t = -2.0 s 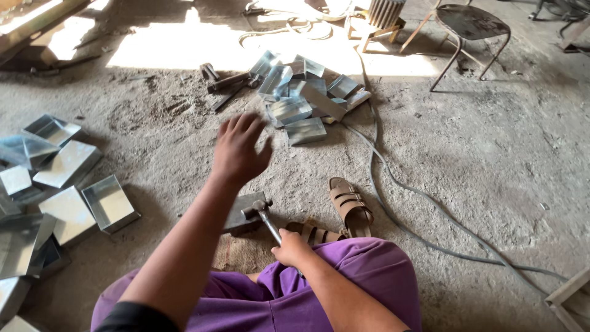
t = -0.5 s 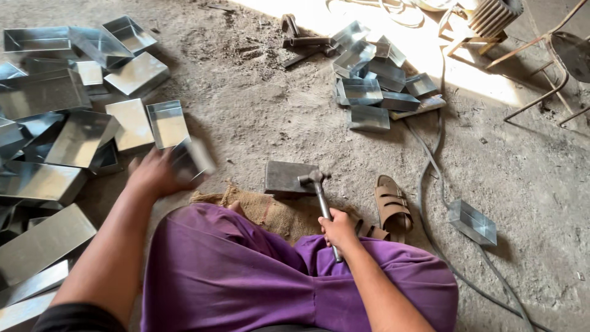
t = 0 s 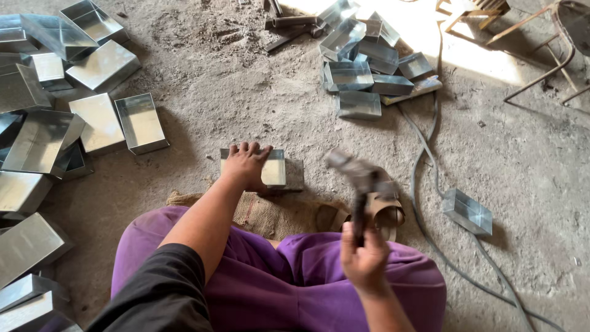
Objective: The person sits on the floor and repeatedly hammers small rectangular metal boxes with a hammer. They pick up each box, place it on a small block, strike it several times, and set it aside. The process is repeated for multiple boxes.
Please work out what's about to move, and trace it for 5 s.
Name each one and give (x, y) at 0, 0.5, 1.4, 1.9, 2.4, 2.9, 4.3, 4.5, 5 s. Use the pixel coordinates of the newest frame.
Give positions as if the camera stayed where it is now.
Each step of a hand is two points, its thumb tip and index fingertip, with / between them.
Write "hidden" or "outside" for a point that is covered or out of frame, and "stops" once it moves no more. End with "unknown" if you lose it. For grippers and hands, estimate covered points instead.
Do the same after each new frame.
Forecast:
ball-peen hammer: (360, 189) (319, 194) (342, 183) (528, 186) (302, 154) (553, 159) (333, 170) (320, 168) (340, 162)
small rectangular metal box: (254, 168) (256, 167) (287, 160) (295, 168) (288, 170) (262, 158) (270, 167) (271, 169) (272, 164)
left hand: (271, 197)/(269, 145) (272, 199)/(271, 146) (277, 143)/(283, 137) (281, 161)/(292, 149) (275, 164)/(286, 145) (276, 157)/(282, 150) (274, 163)/(278, 143) (273, 165)/(278, 144) (284, 181)/(272, 139)
right hand: (345, 223)/(352, 209) (325, 225)/(329, 204) (339, 219)/(345, 206) (446, 225)/(461, 206) (314, 186)/(320, 171) (448, 215)/(464, 191) (331, 201)/(336, 193) (320, 195)/(323, 187) (339, 197)/(344, 186)

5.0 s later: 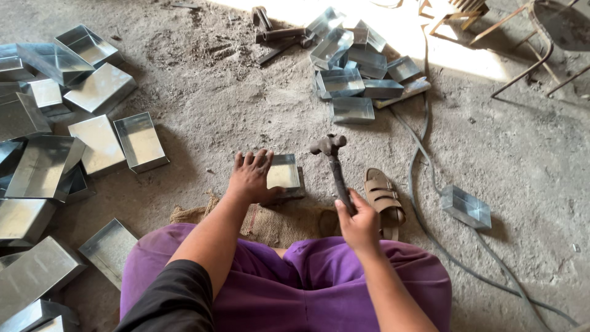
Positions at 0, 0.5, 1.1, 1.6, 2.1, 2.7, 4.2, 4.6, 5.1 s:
ball-peen hammer: (336, 168) (335, 180) (326, 181) (339, 189) (333, 186) (507, 199) (321, 183) (326, 179) (307, 185)
small rectangular metal box: (270, 174) (270, 177) (260, 189) (265, 177) (249, 185) (298, 176) (267, 178) stops
left hand: (283, 190)/(268, 150) (278, 200)/(266, 154) (274, 185)/(250, 160) (289, 181)/(264, 153) (247, 173)/(253, 169) (273, 173)/(279, 160) (273, 175)/(279, 170) (281, 179)/(269, 155) (264, 204)/(273, 157)
right hand: (339, 202)/(342, 190) (340, 214)/(345, 204) (329, 212)/(332, 209) (331, 208)/(332, 213) (330, 213)/(331, 213) (442, 231)/(448, 214) (328, 215)/(333, 208) (333, 212)/(339, 200) (321, 210)/(324, 198)

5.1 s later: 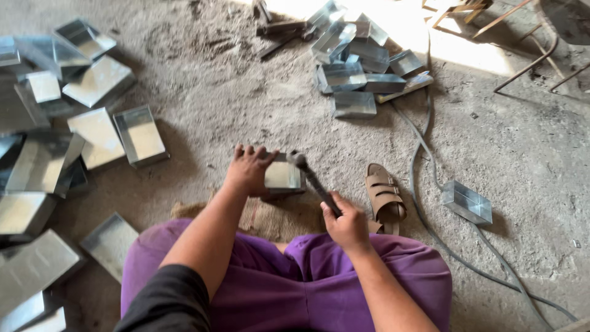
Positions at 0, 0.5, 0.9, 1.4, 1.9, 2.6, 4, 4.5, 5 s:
ball-peen hammer: (311, 177) (313, 184) (316, 182) (353, 168) (490, 194) (311, 196) (306, 197) (308, 202) (335, 175)
small rectangular metal box: (272, 172) (262, 166) (259, 165) (264, 170) (262, 177) (271, 166) (416, 37) stops
small rectangular metal box: hidden hidden hidden (200, 133) (200, 133) (200, 133) (200, 133) (214, 139) (261, 162)
left hand: (268, 196)/(277, 148) (264, 194)/(267, 145) (258, 194)/(263, 143) (262, 194)/(260, 147) (265, 172)/(240, 151) (266, 185)/(263, 132) (210, 161)/(190, 127) (209, 141)/(211, 140) (260, 179)/(262, 175)
right hand: (324, 202)/(328, 190) (324, 210)/(328, 201) (326, 212)/(330, 209) (348, 198)/(349, 196) (414, 213)/(416, 202) (312, 216)/(317, 220) (306, 222)/(316, 215) (310, 220)/(307, 214) (329, 192)/(330, 196)

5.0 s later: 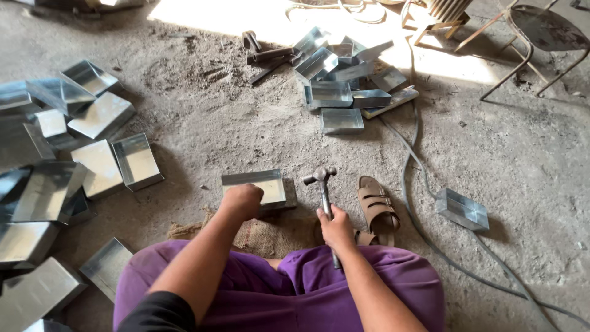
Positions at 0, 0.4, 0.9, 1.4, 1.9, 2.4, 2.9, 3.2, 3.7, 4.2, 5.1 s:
ball-peen hammer: (324, 196) (334, 187) (319, 193) (323, 186) (319, 185) (346, 180) (384, 142) (307, 160) (407, 185) (305, 188) (304, 189)
small rectangular metal box: (254, 189) (254, 193) (257, 194) (256, 200) (255, 204) (286, 185) (287, 197) (281, 195) (252, 186) (253, 187) (259, 204)
left hand: (256, 206)/(257, 202) (263, 216)/(251, 168) (261, 215)/(253, 171) (252, 225)/(252, 177) (264, 214)/(251, 178) (264, 181)/(272, 168) (272, 195)/(278, 176) (266, 187)/(273, 170) (261, 185)/(269, 181) (260, 185)/(268, 183) (268, 204)/(263, 178)
right hand: (320, 212)/(322, 216) (332, 211)/(333, 205) (323, 217)/(325, 208) (325, 208)/(327, 201) (319, 207)/(321, 204) (340, 205)/(343, 203) (354, 180)/(356, 171) (312, 189)/(317, 181) (366, 197)/(374, 178) (306, 205)/(310, 197) (300, 202)/(301, 193)

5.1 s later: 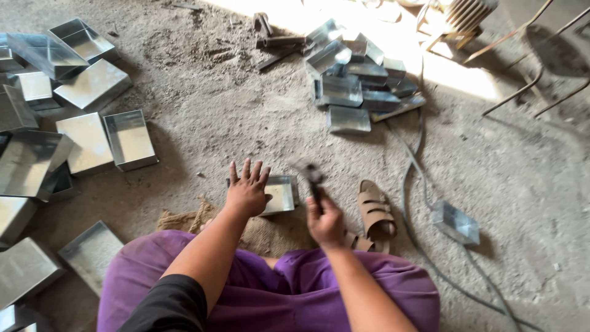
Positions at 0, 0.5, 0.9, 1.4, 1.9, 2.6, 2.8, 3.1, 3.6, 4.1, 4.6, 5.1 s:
ball-peen hammer: (313, 184) (333, 183) (351, 169) (293, 163) (370, 176) (314, 184) (322, 184) (328, 176) (308, 178) (325, 183) (378, 179) (312, 178)
small rectangular metal box: (264, 196) (263, 194) (284, 183) (282, 182) (257, 181) (258, 179) (254, 187) (263, 185) (265, 186) (255, 179) (240, 192) (241, 193)
left hand: (270, 194)/(267, 166) (261, 178)/(261, 172) (269, 176)/(278, 158) (266, 178)/(274, 161) (265, 179)/(273, 173) (263, 176)/(271, 172) (263, 173)/(268, 167) (277, 205)/(265, 162) (267, 215)/(268, 164) (260, 204)/(255, 155) (255, 185)/(228, 163) (256, 192)/(232, 160)
right hand: (308, 198)/(310, 189) (326, 192)/(325, 195) (346, 191)/(347, 182) (304, 180)/(304, 172) (360, 201)/(362, 191) (313, 198)/(317, 196) (320, 200)/(322, 199) (326, 194)/(328, 188) (310, 198)/(315, 189) (322, 199)/(323, 190) (365, 201)/(357, 205) (314, 196)/(313, 193)

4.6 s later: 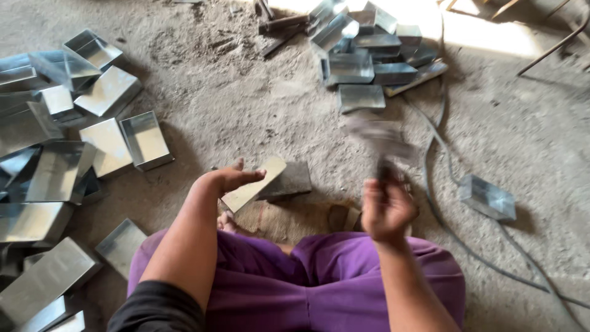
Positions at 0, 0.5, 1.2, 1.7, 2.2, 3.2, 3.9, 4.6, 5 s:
ball-peen hammer: (383, 161) (320, 166) (322, 176) (383, 169) (492, 170) (357, 160) (314, 184) (343, 166) (348, 180)
small rectangular metal box: (254, 185) (256, 186) (284, 157) (288, 158) (260, 178) (269, 174) (266, 175) (271, 177) (262, 164)
left hand: (267, 177)/(242, 158) (268, 184)/(245, 154) (291, 187)/(265, 140) (290, 187)/(268, 140) (261, 173)/(251, 155) (278, 189)/(266, 152) (280, 170)/(264, 148) (252, 181)/(275, 142) (250, 168)/(240, 163)
right hand: (370, 186)/(364, 190) (323, 184)/(323, 180) (327, 200)/(330, 188) (367, 194)/(366, 183) (457, 202)/(443, 183) (351, 178)/(349, 184) (322, 200)/(325, 195) (343, 187)/(345, 183) (339, 203)/(341, 190)

